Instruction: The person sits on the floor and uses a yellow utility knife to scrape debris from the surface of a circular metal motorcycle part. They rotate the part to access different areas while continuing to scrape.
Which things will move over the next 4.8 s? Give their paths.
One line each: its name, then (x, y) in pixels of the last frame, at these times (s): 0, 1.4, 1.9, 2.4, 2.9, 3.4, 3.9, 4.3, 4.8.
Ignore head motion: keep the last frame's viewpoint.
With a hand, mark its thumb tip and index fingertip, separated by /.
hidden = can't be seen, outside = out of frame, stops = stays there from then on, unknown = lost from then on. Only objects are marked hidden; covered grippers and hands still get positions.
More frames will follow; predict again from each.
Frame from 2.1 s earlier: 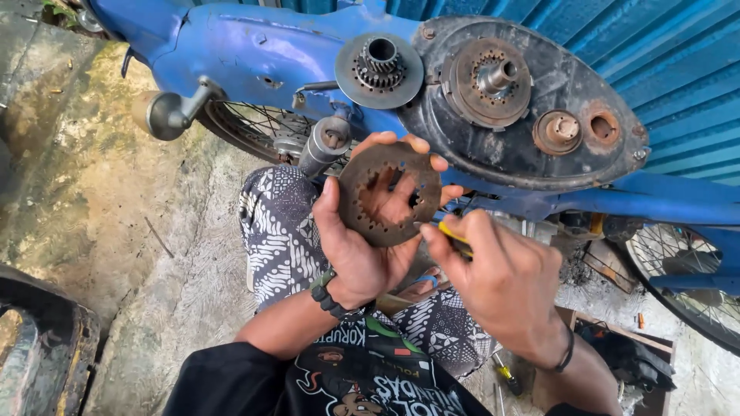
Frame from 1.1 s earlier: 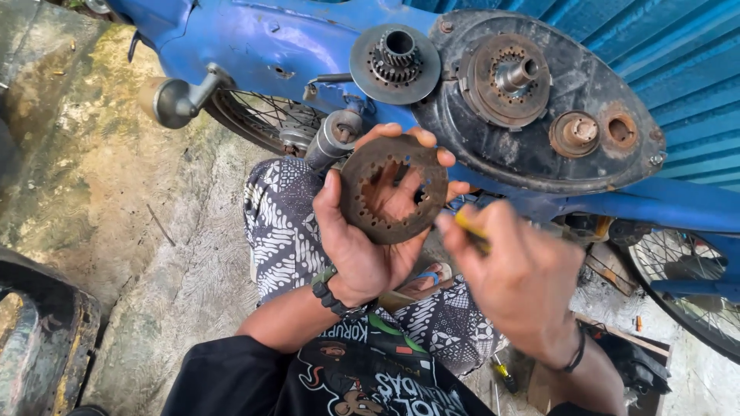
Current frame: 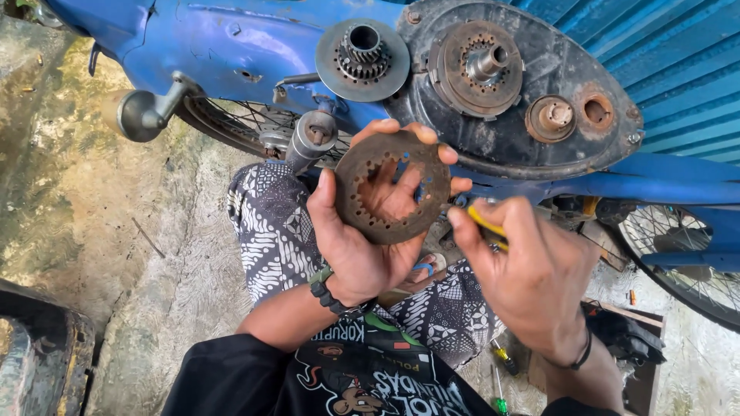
rusty ring-shaped clutch plate: (391, 187) (413, 180) (415, 181) (411, 184) (414, 150) (399, 97) (396, 99) (382, 100) (364, 108)
yellow utility knife: (488, 225) (495, 215) (477, 226) (487, 218) (487, 192) (482, 136) (479, 139) (473, 135) (452, 148)
left hand: (328, 172)/(393, 131) (352, 166)/(418, 129) (355, 165)/(420, 132) (350, 171)/(414, 135) (351, 137)/(416, 101) (337, 84)/(398, 46) (333, 84)/(396, 49) (317, 87)/(381, 50) (295, 100)/(362, 58)
right hand: (450, 215)/(491, 224) (462, 209)/(500, 222) (443, 225)/(484, 239) (455, 222)/(490, 226) (456, 189)/(499, 208) (452, 134)/(493, 151) (450, 136)/(491, 158) (446, 131)/(485, 148) (423, 146)/(466, 163)

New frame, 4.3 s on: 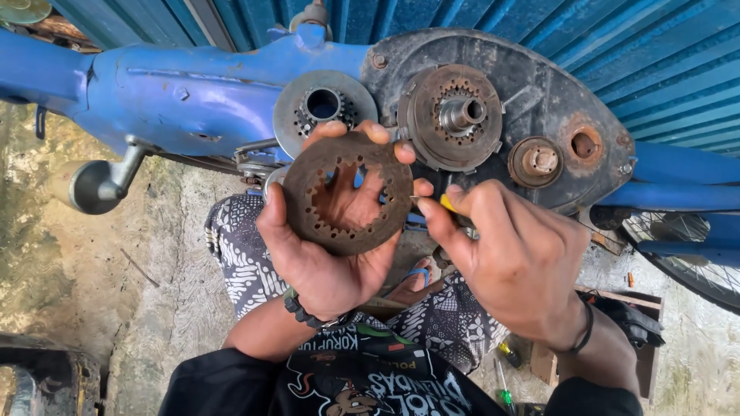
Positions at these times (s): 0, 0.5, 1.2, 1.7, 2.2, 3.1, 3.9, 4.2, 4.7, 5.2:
rusty ring-shaped clutch plate: (347, 193) (327, 206) (293, 47) hidden hidden hidden hidden hidden hidden hidden
yellow utility knife: (452, 206) (430, 222) (416, 102) outside hidden hidden hidden hidden hidden hidden
left hand: (272, 191)/(341, 137) (248, 211)/(319, 151) (192, 42)/outside unknown
right hand: (422, 203)/(466, 218) (398, 223)/(446, 235) (375, 106)/(440, 121) outside unknown

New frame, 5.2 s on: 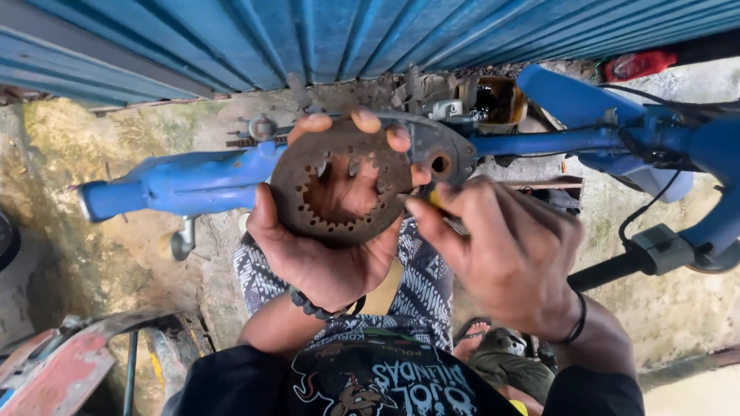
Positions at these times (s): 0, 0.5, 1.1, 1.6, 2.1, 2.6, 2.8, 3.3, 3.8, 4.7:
rusty ring-shaped clutch plate: (341, 183) (384, 192) (372, 228) (386, 295) (388, 316) (380, 296) (374, 268) (362, 251) (358, 249) (340, 237)
yellow utility knife: (439, 201) (444, 204) (427, 235) (422, 291) (414, 308) (427, 300) (429, 285) (436, 269) (434, 271) hidden
left hand: (260, 193)/(323, 132) (335, 193)/(381, 164) (336, 230)/(368, 207) (358, 297)/(387, 278) (363, 319)/(388, 298) (354, 298)/(380, 277) (347, 271)/(371, 242) (333, 256)/(355, 224) (329, 252)/(360, 224) (309, 237)/(338, 213)
right hand: (407, 216)/(453, 217) (425, 209)/(450, 218) (409, 235)/(426, 232) (406, 289)/(425, 291) (400, 311)/(416, 307) (411, 298)/(421, 290) (420, 282)/(422, 269) (434, 272)/(432, 252) (427, 271)/(429, 250) (468, 210)/(464, 211)

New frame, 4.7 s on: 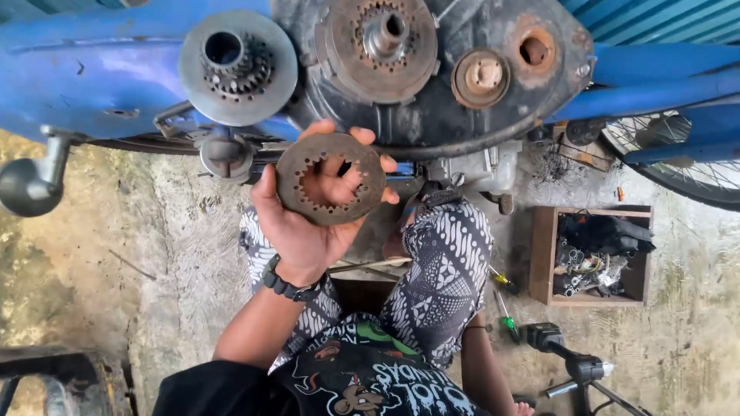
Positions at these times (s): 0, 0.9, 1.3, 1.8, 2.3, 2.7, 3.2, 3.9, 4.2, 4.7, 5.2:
rusty ring-shaped clutch plate: (331, 179) (334, 228) (285, 240) (286, 217) (361, 226) (427, 188) (408, 171) (399, 174) (393, 168) stops
yellow utility knife: hidden (473, 232) (462, 223) (441, 208) (507, 263) (497, 250) (490, 227) (454, 233) (447, 226) (458, 219) (446, 218)
left hand: (269, 169)/(331, 128) (272, 232)/(331, 166) (209, 251)/(272, 175) (210, 221)/(286, 163) (293, 197)/(372, 193) (371, 154)/(473, 122) (362, 142)/(438, 117) (352, 148)/(429, 118) (348, 142)/(421, 115) (343, 141)/(415, 112) (347, 147)/(416, 115)
right hand: (516, 222)/(510, 225) (454, 225)/(456, 216) (348, 195)/(340, 183) (425, 207)/(428, 195) (488, 274)/(508, 218) (480, 248)/(487, 227) (480, 222)/(483, 208) (444, 237)/(452, 235) (436, 231)/(442, 217) (449, 220)/(454, 207) (437, 222)/(442, 212)

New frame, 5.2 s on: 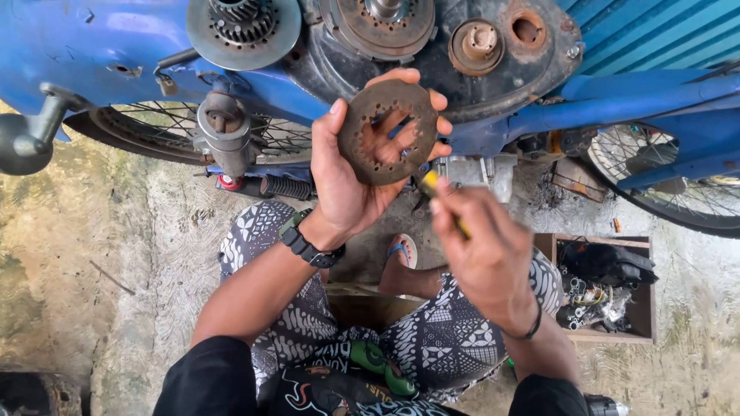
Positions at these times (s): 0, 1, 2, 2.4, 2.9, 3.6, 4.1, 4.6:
rusty ring-shaped clutch plate: (387, 132) (388, 139) (381, 138) (379, 141) (369, 136) (366, 136) stops
yellow utility knife: (444, 201) (446, 198) (444, 197) (449, 197) (427, 205) (426, 202) (423, 202) (418, 206)
left hand: (344, 104)/(414, 81) (344, 113)/(414, 83) (333, 119)/(400, 83) (332, 125)/(394, 87) (315, 125)/(378, 78) (311, 122)/(376, 79) (308, 122)/(372, 82) (304, 122)/(369, 82)
right hand: (435, 205)/(440, 194) (438, 200)/(442, 191) (432, 199)/(440, 193) (439, 196)/(444, 184) (430, 216)/(425, 195) (427, 214)/(424, 186) (419, 219)/(418, 194) (421, 223)/(412, 196)

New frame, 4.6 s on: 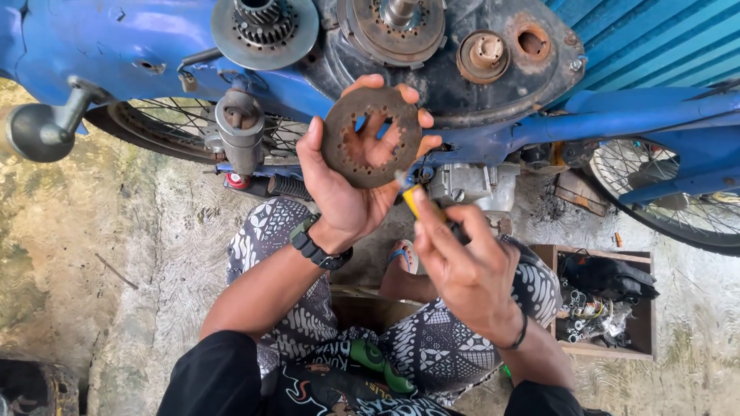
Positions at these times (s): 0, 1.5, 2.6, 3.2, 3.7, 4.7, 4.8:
rusty ring-shaped clutch plate: (371, 138) (377, 141) (378, 143) (380, 137) (397, 194) (381, 287) (381, 288)
yellow utility knife: (422, 207) (425, 211) (431, 200) (481, 192) (453, 224) (475, 349) (474, 352)
left hand: (319, 120)/(381, 85) (326, 120)/(388, 91) (328, 125)/(388, 93) (325, 118)/(388, 73) (357, 167)/(421, 143) (335, 264)/(396, 236) (334, 265)/(398, 238)
right hand: (424, 223)/(417, 196) (425, 223)/(416, 202) (430, 211)/(428, 187) (487, 190)/(476, 171) (430, 225)/(442, 197) (463, 337)/(456, 314) (464, 341)/(452, 314)

